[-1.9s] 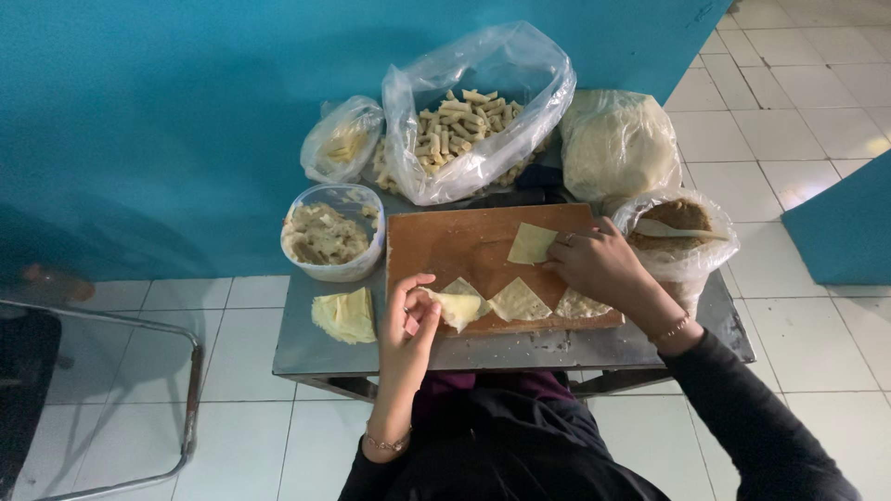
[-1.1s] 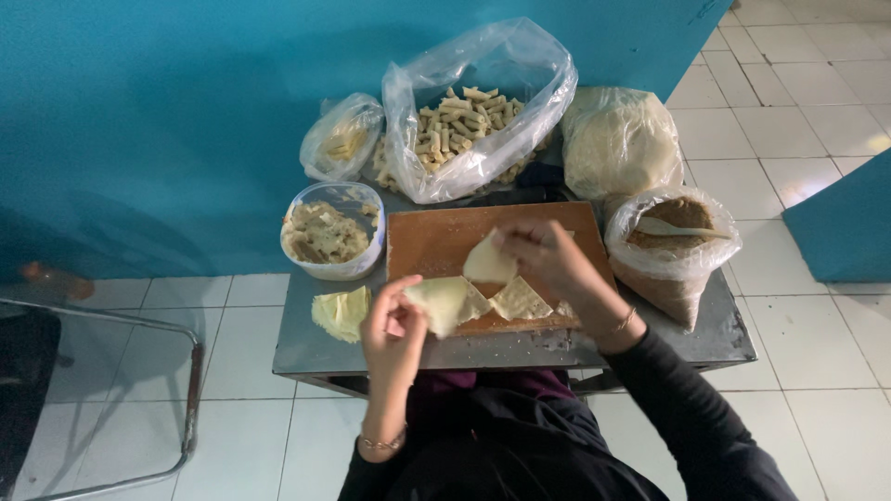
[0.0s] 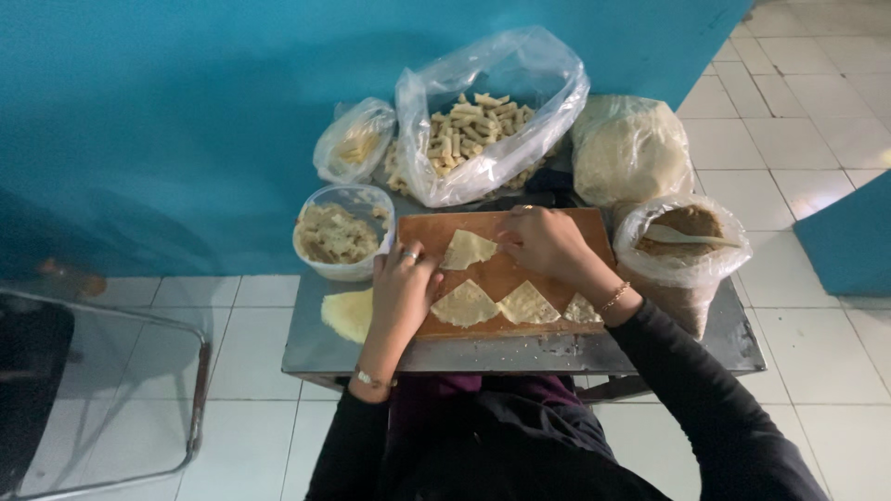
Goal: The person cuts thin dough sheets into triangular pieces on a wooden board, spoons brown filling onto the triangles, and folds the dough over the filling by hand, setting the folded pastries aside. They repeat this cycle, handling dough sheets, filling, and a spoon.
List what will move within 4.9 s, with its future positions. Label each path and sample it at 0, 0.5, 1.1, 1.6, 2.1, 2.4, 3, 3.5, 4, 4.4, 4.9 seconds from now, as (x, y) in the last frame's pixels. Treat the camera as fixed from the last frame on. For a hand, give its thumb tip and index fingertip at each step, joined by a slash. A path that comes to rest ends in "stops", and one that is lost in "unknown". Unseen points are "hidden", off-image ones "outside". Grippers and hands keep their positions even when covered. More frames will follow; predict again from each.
left hand: (436, 274)/(436, 261) (432, 261)/(439, 252) (363, 270)/(363, 277) (276, 300)/(283, 296) (278, 308)/(269, 305) (284, 303)/(274, 298) (429, 299)/(436, 280) (466, 281)/(464, 266) stops
right hand: (503, 248)/(502, 237) (494, 247)/(498, 245) (444, 266)/(447, 260) (407, 251)/(398, 242) (293, 258)/(296, 230) (296, 253)/(301, 238) (439, 218)/(440, 209) (490, 258)/(491, 250) (478, 272)/(455, 253) (496, 266)/(465, 236) (475, 280)/(475, 250)

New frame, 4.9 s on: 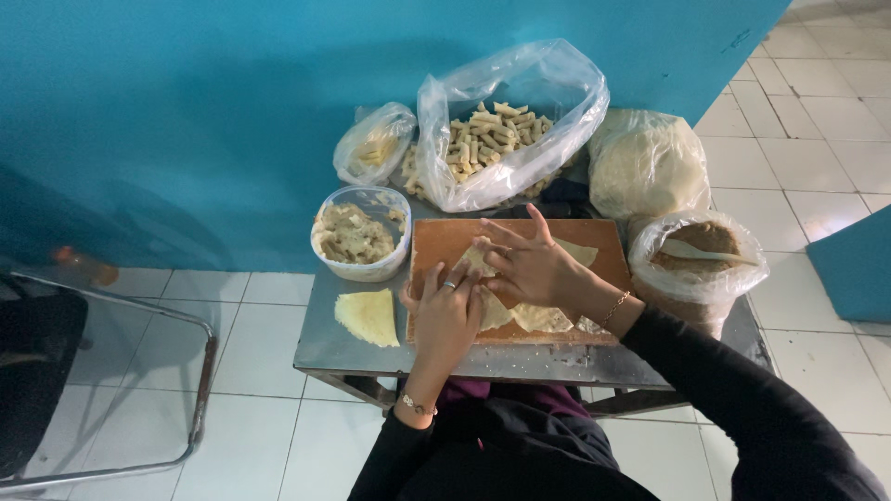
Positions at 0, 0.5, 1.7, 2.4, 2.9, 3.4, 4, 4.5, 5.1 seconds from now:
left hand: (477, 289)/(476, 274) (477, 287)/(478, 272) (538, 298)/(541, 278) (539, 298)/(542, 282) (533, 291)/(540, 280) (526, 355)/(528, 325) (523, 351)/(529, 325) (520, 352)/(527, 327) (516, 352)/(520, 328)
right hand: (486, 286)/(486, 257) (556, 252)/(548, 230) (549, 288)/(543, 262) (549, 297)/(541, 265) (565, 281)/(563, 248) (542, 345)/(533, 314) (545, 346)/(540, 311) (539, 372)/(528, 316) (524, 379)/(520, 326)

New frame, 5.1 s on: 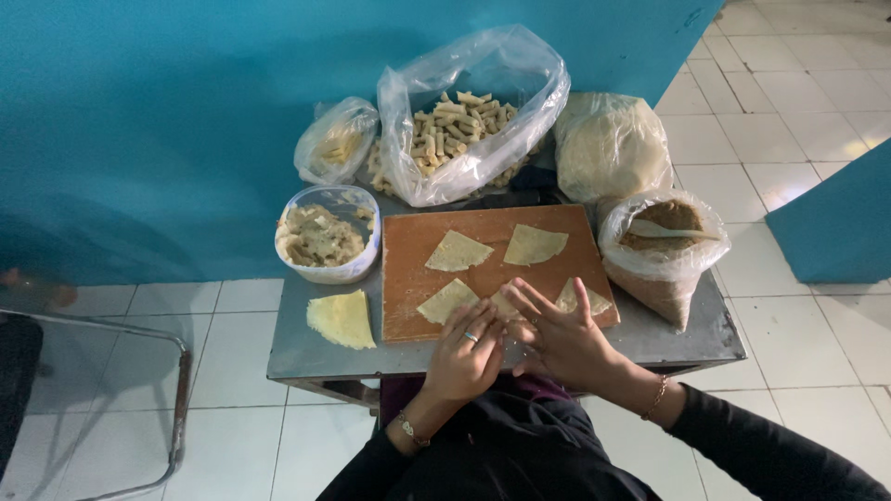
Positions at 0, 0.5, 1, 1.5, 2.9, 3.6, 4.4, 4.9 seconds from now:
left hand: (498, 342)/(500, 317) (462, 339)/(461, 313) (455, 339)/(457, 316) (457, 339)/(457, 315) (532, 348)/(533, 320) (554, 349)/(562, 316) stops
right hand: (508, 367)/(500, 315) (493, 348)/(474, 300) (488, 337)/(470, 304) (471, 349)/(456, 306) (589, 336)/(586, 306) (591, 329)/(587, 294) (595, 330)/(591, 291) (614, 333)/(609, 295)

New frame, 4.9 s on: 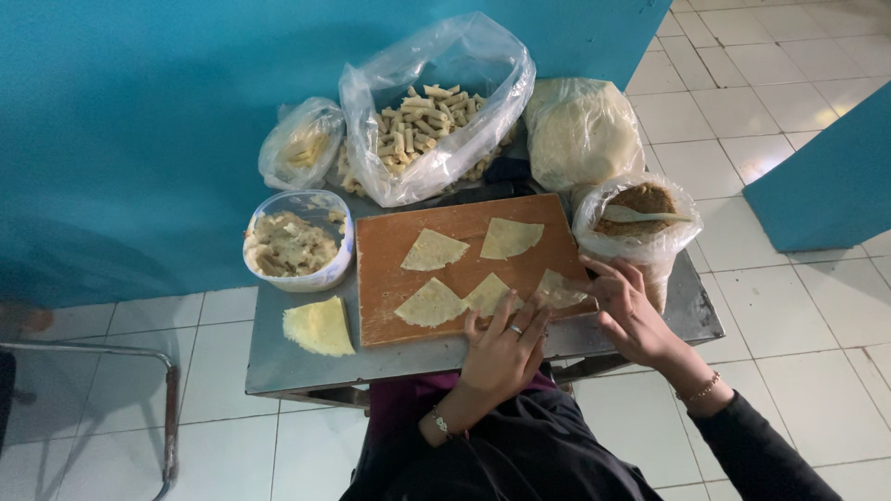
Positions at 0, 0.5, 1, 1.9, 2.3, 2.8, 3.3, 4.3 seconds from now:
left hand: (541, 339)/(546, 307) (532, 351)/(536, 322) (530, 347)/(536, 325) (527, 353)/(534, 329) (494, 368)/(500, 360) (514, 368)/(515, 350) (517, 365)/(510, 348) (517, 364)/(514, 331)
right hand: (597, 318)/(591, 281) (591, 320)/(576, 279) (579, 324)/(582, 288) (567, 341)/(564, 297) (563, 322)/(564, 257) (344, 328)/(307, 284) (358, 326)/(325, 285) (385, 282)/(367, 247)

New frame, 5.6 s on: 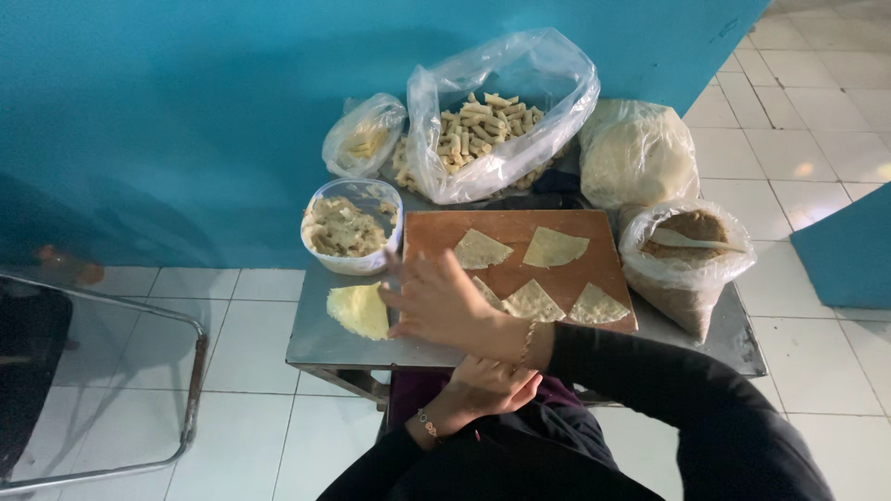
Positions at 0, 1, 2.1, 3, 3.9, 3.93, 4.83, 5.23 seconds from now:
left hand: (537, 381)/(539, 356) (541, 377)/(539, 356) (524, 369)/(524, 340) (510, 379)/(507, 367) (516, 384)/(509, 372) (516, 384)/(509, 371) stops
right hand: (395, 335)/(385, 285) (387, 324)/(362, 312) (598, 328)/(598, 305) (492, 351)/(453, 325) (651, 309)/(685, 276) (677, 301)/(706, 280) (715, 241)/(728, 254) (728, 232)/(732, 241)

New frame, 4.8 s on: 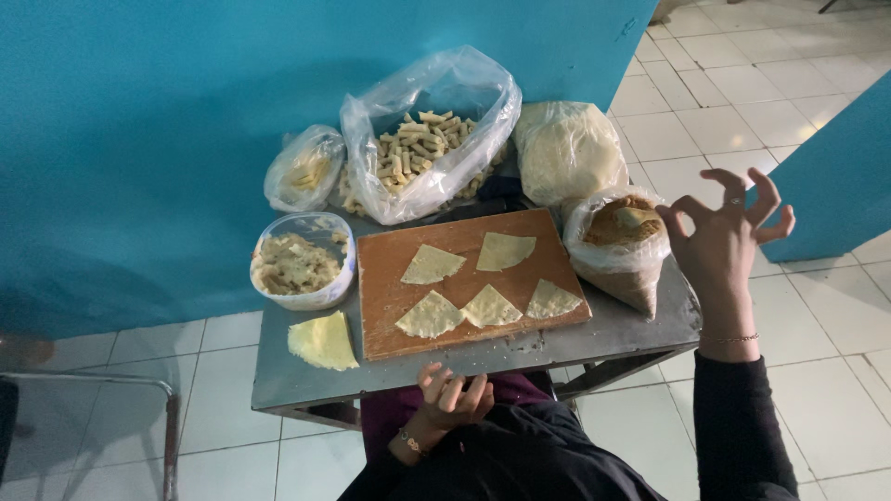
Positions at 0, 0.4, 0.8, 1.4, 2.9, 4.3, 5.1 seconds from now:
white plastic spoon: (642, 216) (638, 221) (659, 219) (615, 215) (459, 298) (516, 300) (539, 295)
left hand: (497, 383)/(488, 373) (494, 382)/(485, 371) (479, 371)/(467, 357) (444, 339)/(449, 326) (421, 333)/(427, 316) (479, 346)/(503, 313) (477, 336)/(485, 316)
right hand: (657, 220)/(671, 230) (667, 210)/(673, 217) (702, 213)/(699, 228) (662, 205)/(655, 217) (487, 289)/(494, 286) (556, 304)/(560, 296) (580, 301)/(583, 295)

